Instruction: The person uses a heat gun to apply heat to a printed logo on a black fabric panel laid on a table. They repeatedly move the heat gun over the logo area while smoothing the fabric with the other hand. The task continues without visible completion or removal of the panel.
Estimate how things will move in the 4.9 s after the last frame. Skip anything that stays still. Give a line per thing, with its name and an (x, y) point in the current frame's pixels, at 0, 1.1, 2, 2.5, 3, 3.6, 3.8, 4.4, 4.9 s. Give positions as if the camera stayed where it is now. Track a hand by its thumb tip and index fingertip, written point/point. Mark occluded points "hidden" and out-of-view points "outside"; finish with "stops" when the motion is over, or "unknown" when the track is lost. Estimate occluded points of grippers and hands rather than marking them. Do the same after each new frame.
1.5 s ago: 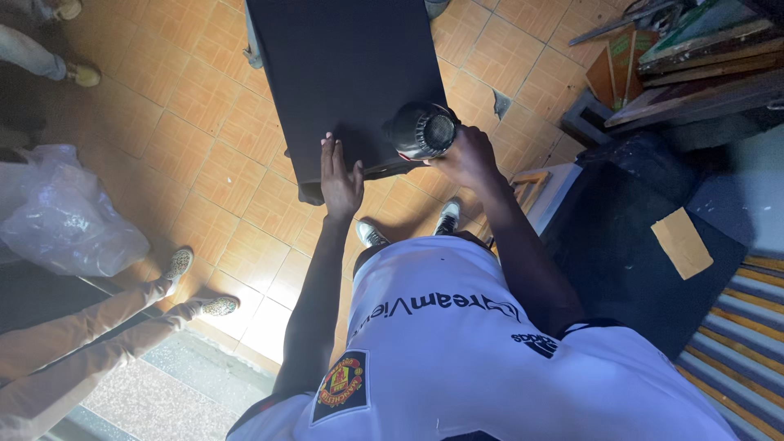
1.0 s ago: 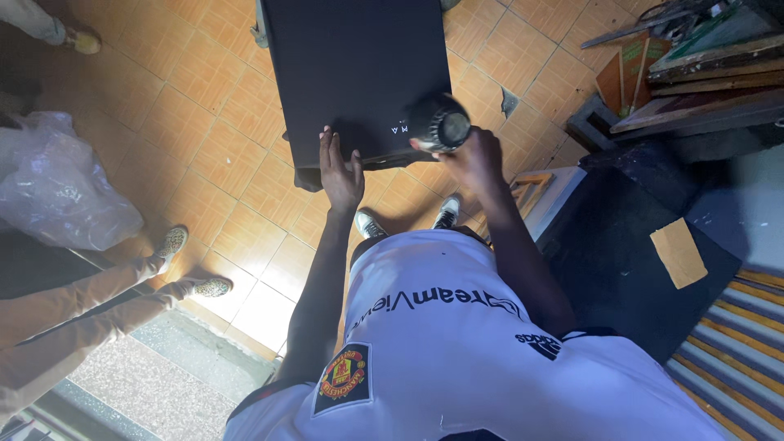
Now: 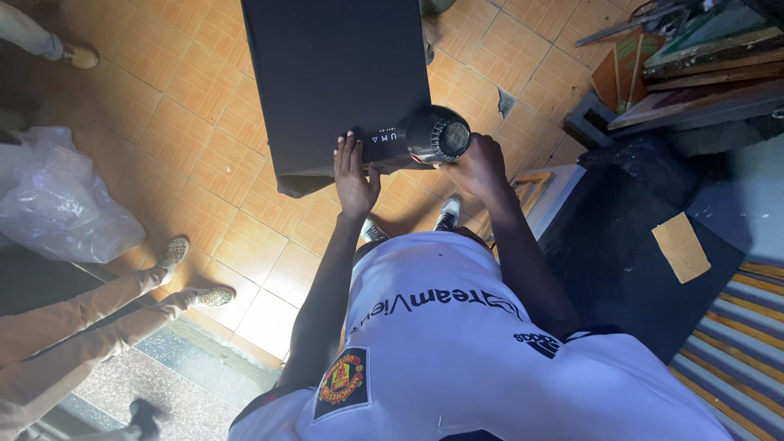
black heat gun (hair dryer): (435, 135) (377, 142) (420, 142) (401, 145) (410, 138) (394, 139) (393, 150) (421, 137) (414, 151)
black fabric panel with white logo: (339, 74) (305, 100) (320, 93) (325, 91) (326, 87) (318, 90) (320, 87) (387, 70) (536, 38)
left hand: (372, 166)/(362, 142) (312, 170)/(298, 154) (331, 159)/(331, 144) (304, 164)/(305, 152) (304, 156)/(307, 151) (294, 156)/(287, 149) (297, 157)/(287, 148) (336, 165)/(338, 166) (354, 156)/(360, 155)
right hand: (442, 163)/(455, 157) (381, 164)/(393, 162) (415, 171)/(430, 162) (407, 167)/(418, 163) (421, 166)/(431, 163) (395, 168)/(416, 164) (394, 174)/(403, 171) (418, 163)/(432, 157) (419, 175)/(424, 172)

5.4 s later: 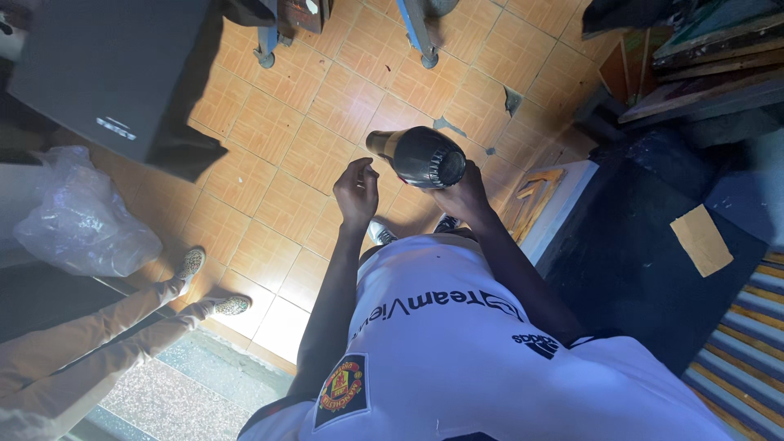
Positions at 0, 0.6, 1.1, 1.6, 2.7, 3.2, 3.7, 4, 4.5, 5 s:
black heat gun (hair dryer): (423, 157) (412, 159) (359, 163) (316, 147) (301, 145) (329, 150) (357, 136) (386, 130) (388, 150) (414, 163)
black fabric panel with white logo: (120, 61) (120, 61) (110, 159) (68, 174) (76, 164) (71, 163) (125, 149) (219, 121) (238, 93) (204, 123)
left hand: (366, 167)/(371, 161) (347, 177)/(355, 170) (289, 194)/(272, 177) (283, 181)/(227, 165) (286, 179)/(238, 173) (270, 190)/(245, 178) (284, 188)/(262, 175) (376, 181)/(352, 157) (324, 176)/(293, 159) (322, 190)/(319, 181)
right hand: (429, 183)/(434, 179) (411, 180)/(410, 173) (362, 187)/(373, 182) (324, 172)/(331, 159) (303, 174)/(308, 151) (335, 175)/(344, 158) (363, 164)/(368, 150) (388, 160)/(390, 139) (385, 175)/(387, 151) (398, 191)/(413, 173)

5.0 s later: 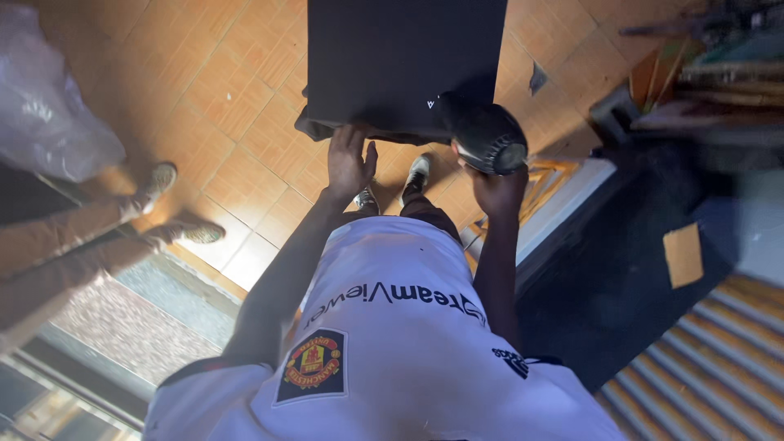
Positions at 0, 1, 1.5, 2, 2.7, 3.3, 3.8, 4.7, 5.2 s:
black heat gun (hair dryer): (488, 136) (582, 145) (568, 119) (547, 119) (547, 122) (550, 124) (539, 128) (570, 126) (540, 124)
black fabric panel with white logo: (404, 55) (453, 46) (444, 56) (445, 45) (447, 38) (446, 38) (448, 36) (450, 63) (449, 57)
left hand: (373, 142)/(371, 131) (511, 167)/(506, 146) (413, 135)/(411, 126) (411, 128)/(407, 112) (414, 129)/(411, 116) (412, 130)/(409, 116) (410, 133)/(408, 118) (403, 140)/(397, 119) (400, 136)/(395, 120)
right hand: (463, 162)/(483, 146) (555, 168)/(572, 160) (553, 154)/(568, 138) (523, 147)/(541, 143) (523, 147)/(538, 140) (535, 151)/(549, 146) (527, 158)/(537, 152) (549, 159)/(563, 137) (522, 156)/(532, 150)

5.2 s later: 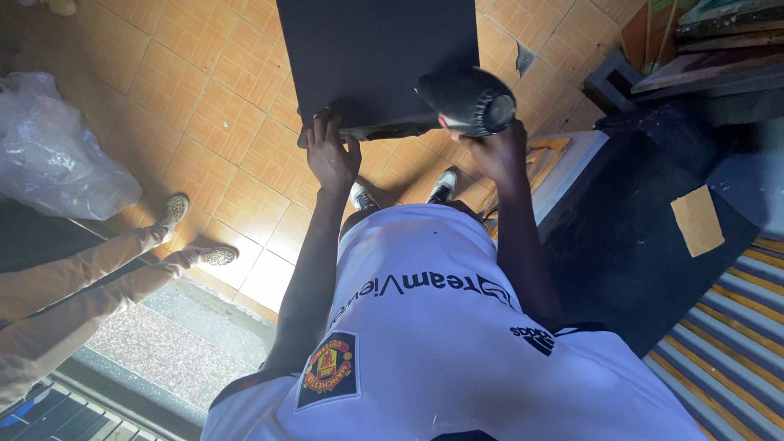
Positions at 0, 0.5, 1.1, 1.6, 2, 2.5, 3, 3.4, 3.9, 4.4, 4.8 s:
black heat gun (hair dryer): (473, 100) (476, 95) (484, 105) (501, 106) (474, 100) (473, 110) (481, 108) (494, 113) (489, 99) (478, 117) (474, 106)
black fabric panel with white logo: (380, 51) (380, 52) (378, 49) (371, 20) (369, 13) (371, 13) (373, 23) (381, 20) (379, 15) (379, 7) (369, 10)
left hand: (349, 136)/(340, 121) (349, 137)/(339, 120) (346, 136)/(338, 120) (413, 141)/(409, 96) (391, 125)/(368, 94) (415, 137)/(401, 107) (380, 137)/(381, 130) (379, 138)/(373, 125) (400, 131)/(393, 105) (401, 126)/(387, 102) (352, 117)/(336, 100)
right hand: (462, 136)/(472, 129) (470, 130)/(482, 124) (473, 136)/(486, 132) (489, 136)/(507, 134) (481, 127)/(487, 131) (476, 137)/(486, 138) (483, 139)/(490, 137) (489, 141)/(499, 139) (486, 128)/(502, 122) (490, 145)/(495, 143) (467, 137)/(483, 134)

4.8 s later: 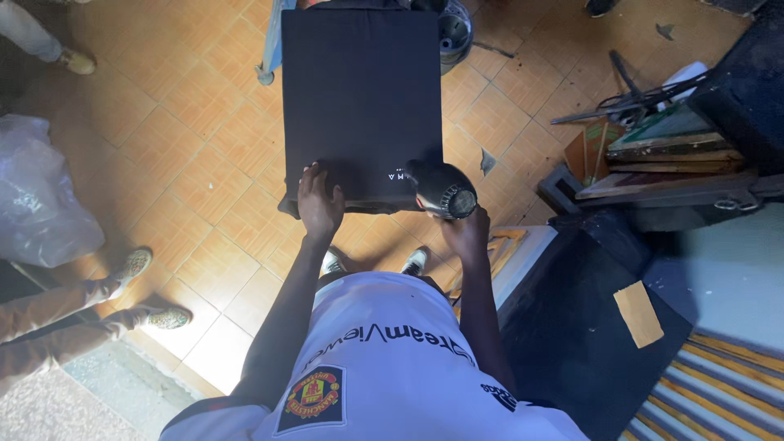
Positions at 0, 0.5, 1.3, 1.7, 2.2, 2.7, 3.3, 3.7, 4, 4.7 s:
black heat gun (hair dryer): (442, 190) (418, 189) (402, 198) (342, 194) (289, 184) (257, 164) (275, 163) (220, 157) (238, 172) (224, 158)
black fabric panel with white logo: (363, 108) (316, 103) (246, 91) (206, 125) (195, 141) (210, 127) (213, 122) (179, 116) stops
left hand: (338, 188)/(325, 172) (351, 190)/(352, 185) (314, 201)/(303, 189) (265, 195)/(253, 184) (245, 187)/(190, 161) (245, 186)/(176, 174) (197, 178)/(211, 178) (177, 180)/(202, 176) (169, 175)/(198, 172) (161, 190)/(169, 180)
right hand: (436, 214)/(449, 214) (407, 213)/(422, 214) (412, 220)/(413, 224) (345, 214)/(340, 207) (292, 210)/(289, 203) (261, 187)/(258, 180) (273, 185)/(271, 178) (217, 181)/(219, 172) (220, 202)/(222, 192) (219, 187)/(220, 176)

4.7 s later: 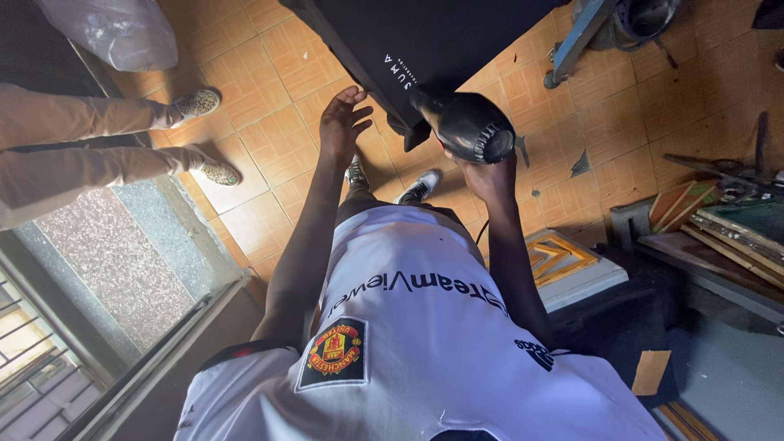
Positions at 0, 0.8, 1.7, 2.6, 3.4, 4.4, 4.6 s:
black heat gun (hair dryer): (472, 126) (466, 96) (441, 65) (445, 74) (486, 108) (457, 99) (449, 92)
black fabric panel with white logo: (423, 34) (422, 16) (432, 0) outside outside (427, 7) (426, 6)
left hand: (348, 99)/(356, 89) (381, 77)/(356, 35) (374, 113)/(363, 80) (384, 117)/(377, 86) (385, 100)/(381, 71) (359, 85)/(357, 53) (357, 80)/(357, 61)
right hand: (449, 154)/(455, 141) (454, 130)/(468, 115) (436, 106)/(447, 80) (440, 109)/(450, 96) (476, 144)/(491, 140) (452, 129)/(467, 126) (446, 124)/(458, 120)

